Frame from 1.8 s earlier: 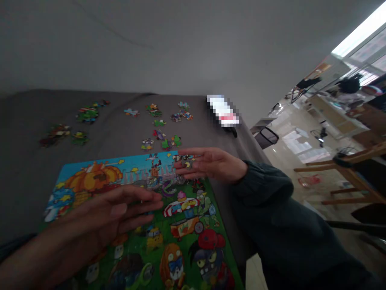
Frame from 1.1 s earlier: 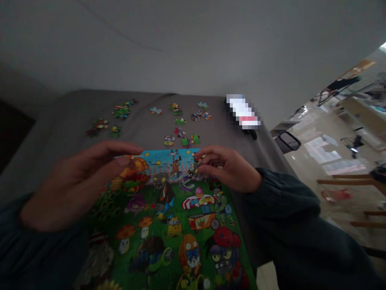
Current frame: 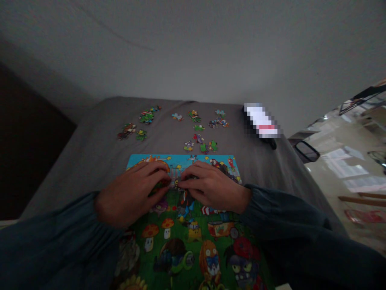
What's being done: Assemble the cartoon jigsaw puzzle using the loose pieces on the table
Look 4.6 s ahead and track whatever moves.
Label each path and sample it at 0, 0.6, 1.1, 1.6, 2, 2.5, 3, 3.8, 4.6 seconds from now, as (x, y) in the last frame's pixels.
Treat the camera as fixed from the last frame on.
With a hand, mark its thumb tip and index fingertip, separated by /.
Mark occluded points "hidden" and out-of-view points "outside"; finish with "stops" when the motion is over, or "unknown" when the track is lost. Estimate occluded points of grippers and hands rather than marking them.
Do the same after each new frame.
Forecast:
red and purple puzzle piece: (198, 138) (198, 138) (198, 138) (198, 138) (197, 136) (215, 140) (252, 243) (244, 246) hidden
left hand: (169, 188)/(169, 186) (170, 188)/(169, 185) (178, 196)/(182, 186) (175, 195)/(178, 189) (173, 186)/(177, 185) (173, 182)/(174, 181) (175, 182)/(174, 179) (174, 180)/(175, 177) (172, 170)/(173, 163)
right hand: (187, 187)/(178, 189) (195, 206)/(180, 186) (198, 209)/(185, 182) (199, 201)/(189, 180) (202, 141)/(198, 133) (216, 145)/(215, 143) (256, 247)/(254, 239) (240, 250)/(239, 234) (221, 116)/(225, 111)

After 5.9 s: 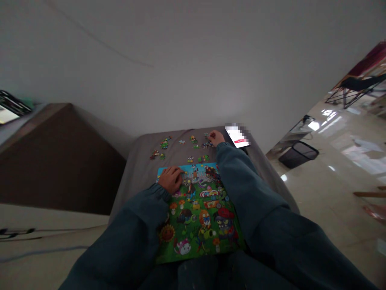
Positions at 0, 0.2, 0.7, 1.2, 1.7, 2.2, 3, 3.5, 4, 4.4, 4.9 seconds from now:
light blue puzzle piece: (208, 135) (208, 136) (195, 166) (192, 174) (187, 173) (187, 173) hidden hidden hidden hidden hidden
right hand: (206, 135)/(207, 132) (207, 138)/(207, 136) (197, 171)/(197, 166) (195, 174)/(193, 174) (190, 174)/(186, 174) (191, 176)/(187, 175) (197, 170)/(193, 170) (206, 160)/(202, 160) (205, 163)/(201, 163) stops

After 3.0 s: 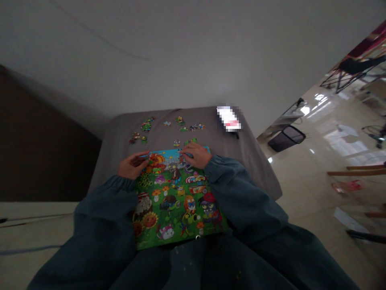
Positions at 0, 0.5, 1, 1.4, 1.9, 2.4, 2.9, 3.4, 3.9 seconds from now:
left hand: (150, 158)/(150, 153) (191, 182)/(192, 179) (195, 183)/(197, 181) (192, 199)/(194, 184) (196, 214)/(197, 192) (176, 193)/(179, 178) (144, 166)/(141, 160) stops
right hand: (182, 156)/(178, 155) (193, 145)/(189, 145) (192, 148)/(187, 148) (191, 149)/(187, 148) (191, 149)/(187, 149) (199, 141)/(196, 134) (188, 146)/(187, 142) (191, 141)/(186, 137) (172, 143)/(174, 138)

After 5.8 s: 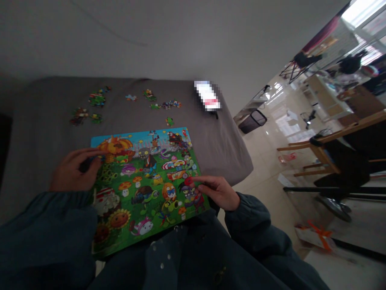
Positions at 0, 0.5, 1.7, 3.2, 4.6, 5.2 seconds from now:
bright green puzzle piece: (169, 122) (169, 122) (169, 122) (174, 119) (178, 107) (178, 107)
right hand: (198, 188)/(190, 178) (203, 188)/(194, 175) (194, 208)/(188, 205) (169, 123)/(171, 119) (183, 99)/(185, 93) (188, 102)/(191, 92)

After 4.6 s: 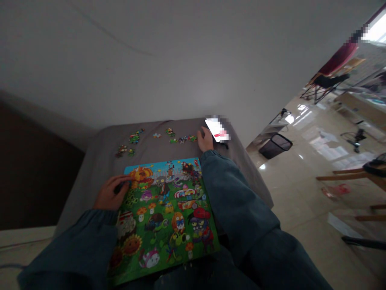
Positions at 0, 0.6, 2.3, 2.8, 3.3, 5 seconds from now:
blue and pink puzzle piece: (157, 135) (157, 135) (157, 135) (159, 134) (146, 145) hidden
dark green patterned puzzle piece: (134, 138) (134, 138) (135, 140) (155, 135) (142, 139) (153, 190)
left hand: (131, 183)/(130, 176) (131, 183)/(130, 177) (139, 143)/(137, 139) (161, 136)/(160, 132) (147, 146)/(148, 141) (151, 196)/(157, 182)
right hand: (197, 132)/(199, 127) (202, 134)/(205, 126) (195, 148)/(191, 147) stops

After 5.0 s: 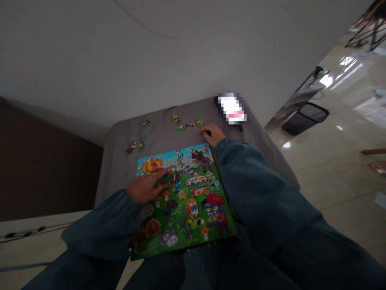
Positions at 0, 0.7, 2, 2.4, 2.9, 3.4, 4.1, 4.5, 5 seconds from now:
left hand: (164, 184)/(168, 170) (175, 179)/(175, 166) (138, 198)/(142, 194) (141, 199)/(143, 197) (143, 201)/(142, 201) (148, 198)/(142, 198) (166, 207)/(165, 197) (161, 215)/(159, 206) (144, 213)/(145, 203)

